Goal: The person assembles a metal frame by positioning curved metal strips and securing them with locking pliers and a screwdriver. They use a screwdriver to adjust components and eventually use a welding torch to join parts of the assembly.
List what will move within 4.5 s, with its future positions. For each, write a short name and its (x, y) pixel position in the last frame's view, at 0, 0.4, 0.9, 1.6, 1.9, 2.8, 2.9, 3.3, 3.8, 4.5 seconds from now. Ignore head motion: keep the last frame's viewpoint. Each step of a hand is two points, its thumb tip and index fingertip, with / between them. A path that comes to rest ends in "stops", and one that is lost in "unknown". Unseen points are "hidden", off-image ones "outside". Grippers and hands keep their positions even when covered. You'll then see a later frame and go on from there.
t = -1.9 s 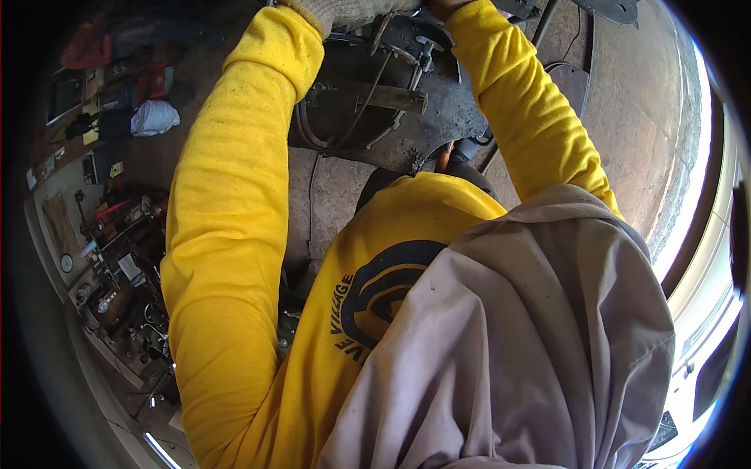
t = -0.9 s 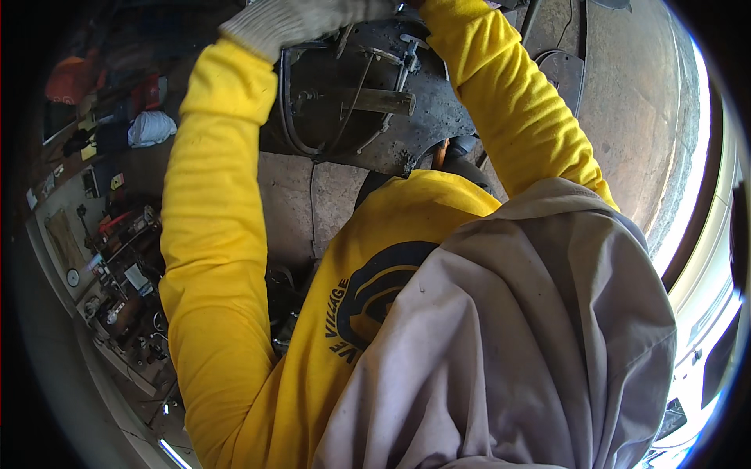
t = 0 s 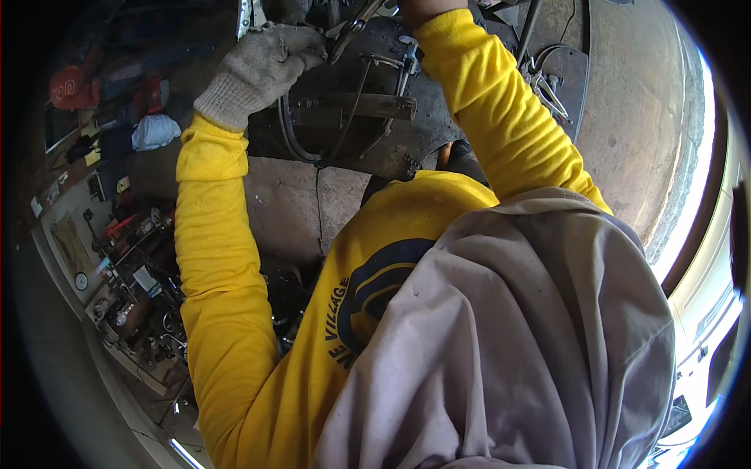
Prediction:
silver locking pliers: (356, 26) (350, 26) (351, 25) (348, 25) (349, 27) (337, 39) (344, 31) (339, 35) (338, 24) (338, 24)
left hand: (301, 62)/(313, 52) (306, 59)/(315, 47) (304, 56)/(314, 45) (307, 56)/(313, 47) (307, 57)/(313, 47) outside outside outside (365, 92)/(322, 49) (352, 107)/(333, 106)

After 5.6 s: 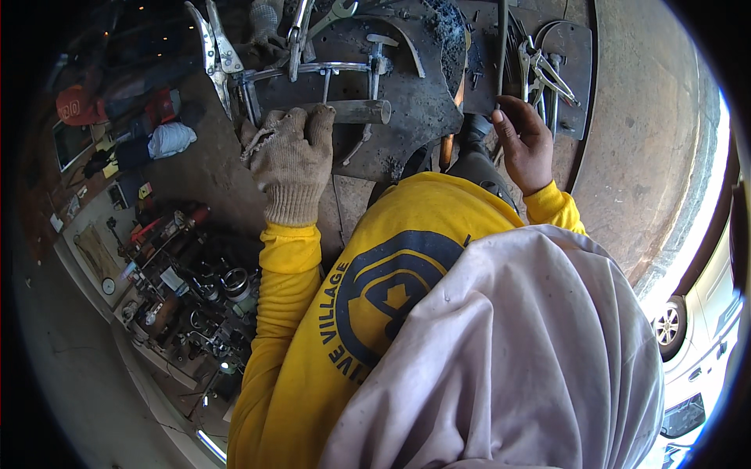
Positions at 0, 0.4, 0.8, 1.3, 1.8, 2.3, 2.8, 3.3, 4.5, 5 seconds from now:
small metal hammer: hidden hidden hidden hidden hidden hidden outside (399, 2) outside outside
left hand: (328, 115)/(309, 117) (327, 117)/(314, 112) (332, 112)/(311, 111) (345, 98)/(317, 102) (348, 88)/(324, 94) (332, 109)/(324, 111) (335, 108)/(330, 105) (343, 94)/(325, 105) stops
right hand: (492, 114)/(495, 99) (495, 110)/(498, 95) (501, 102)/(502, 88) (499, 143)/(505, 133) (485, 117)/(495, 103) outside outside (477, 3)/outside outside outside

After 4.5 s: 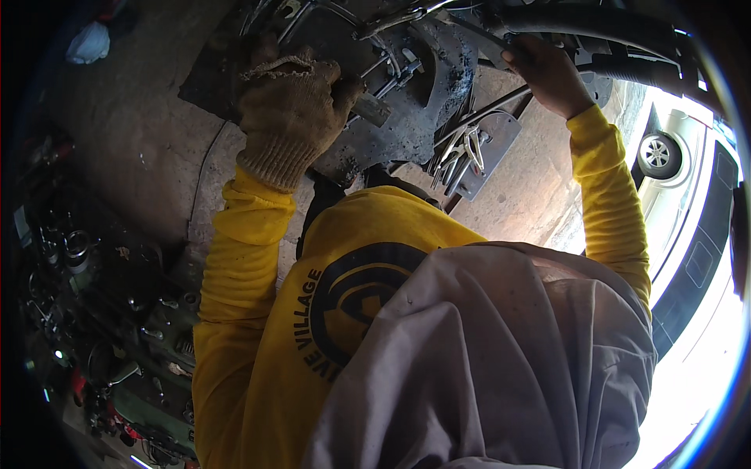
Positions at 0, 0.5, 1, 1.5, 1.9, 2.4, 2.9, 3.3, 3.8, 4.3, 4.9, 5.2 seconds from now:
small metal hammer: (469, 28) (441, 20) (433, 28) (446, 8) (450, 9) (434, 15) (434, 33) (430, 30) (429, 16) (402, 30) stops
left hand: (359, 79)/(327, 75) (358, 80)/(325, 79) (358, 78)/(325, 77) (359, 80)/(328, 78) (361, 84)/(329, 81) (358, 82)/(326, 80) (356, 80)/(330, 81) (353, 82)/(325, 82) (351, 82)/(324, 79) (346, 85)/(324, 83) (320, 91)/(325, 83) (332, 89)/(324, 76)
right hand: (501, 54)/(510, 56) (481, 32)/(469, 20) (481, 30)/(466, 16) (478, 17)/(465, 7) (480, 21)/(461, 2) (480, 31)/(464, 20) (486, 45)/(468, 30) (479, 39)/(465, 28) (481, 23)/(462, 8) (477, 21)/(457, 7) (481, 16)/(459, 2) (478, 24)/(464, 12)

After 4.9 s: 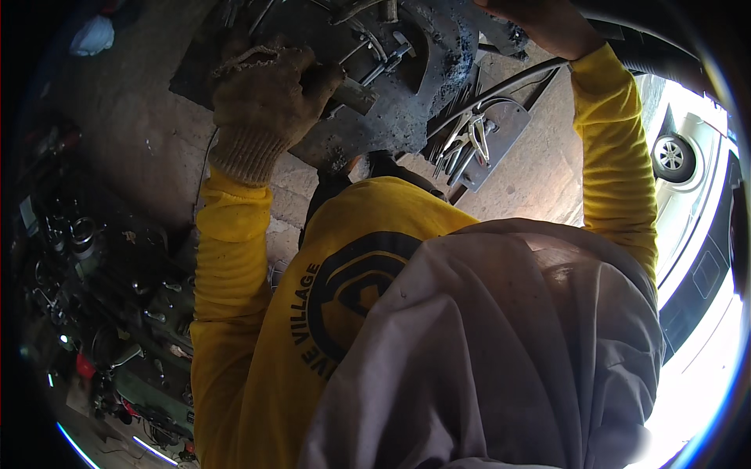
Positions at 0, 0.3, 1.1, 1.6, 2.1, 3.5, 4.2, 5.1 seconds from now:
small metal hammer: (391, 12) (396, 14) (402, 21) (385, 13) (397, 7) (419, 4) (397, 7) outside
left hand: (307, 78)/(313, 70) (319, 76)/(311, 64) (357, 114)/(351, 98) (373, 111)/(358, 84) (372, 106)/(357, 80) (371, 102)/(357, 83) (369, 102)/(354, 91) (364, 107)/(355, 91)
right hand: outside (475, 5)/outside (486, 27)/(474, 16) (469, 10)/outside outside (468, 2)/outside outside (453, 12)/(451, 6)

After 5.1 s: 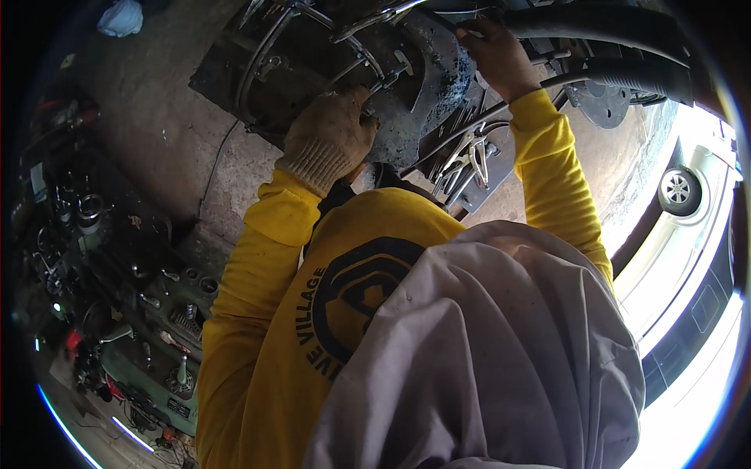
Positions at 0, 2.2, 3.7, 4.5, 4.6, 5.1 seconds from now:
black-handled screwdriver: hidden (334, 141) (307, 133) (331, 128) (333, 128) (311, 126)
left hand: (364, 120)/(357, 105) (323, 185)/(322, 140) (287, 164)/(300, 127) (307, 184)/(315, 153) (311, 178)/(317, 140) (298, 152)/(308, 130)
right hand: (455, 33)/(455, 27) (333, 223)/(354, 184) (356, 204)/(367, 183) (354, 200)/(364, 179) stops

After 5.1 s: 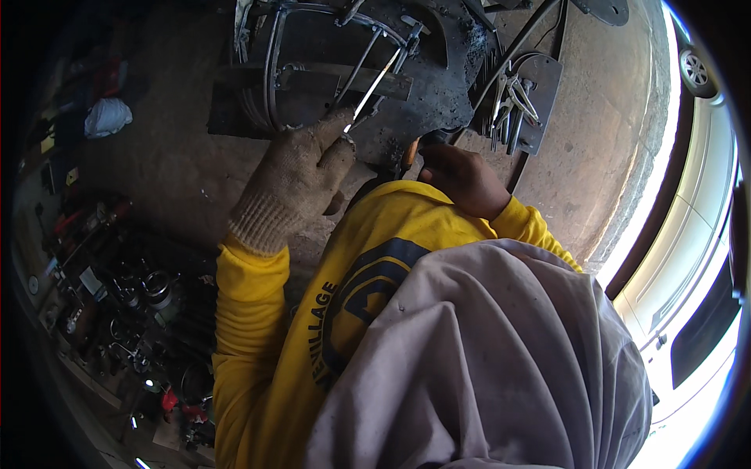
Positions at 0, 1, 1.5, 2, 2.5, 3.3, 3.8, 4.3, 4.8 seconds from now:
black-handled screwdriver: (356, 117) (363, 124) (353, 116) (335, 115) (332, 115) (393, 109) (569, 18) outside outside
left hand: (354, 147)/(353, 123) (374, 188)/(351, 129) (339, 174)/(331, 132) (322, 169)/(318, 123) (310, 168)/(315, 125) (377, 187)/(371, 119) (477, 191)/(441, 97) (404, 181)/(383, 140) (404, 178)/(388, 137)
right hand: (423, 176)/(423, 152) (366, 133)/(352, 116) (348, 113)/(326, 131) (356, 125)/(344, 152) (376, 144)/(364, 162) (429, 156)/(426, 111) (547, 31)/(558, 2) outside outside

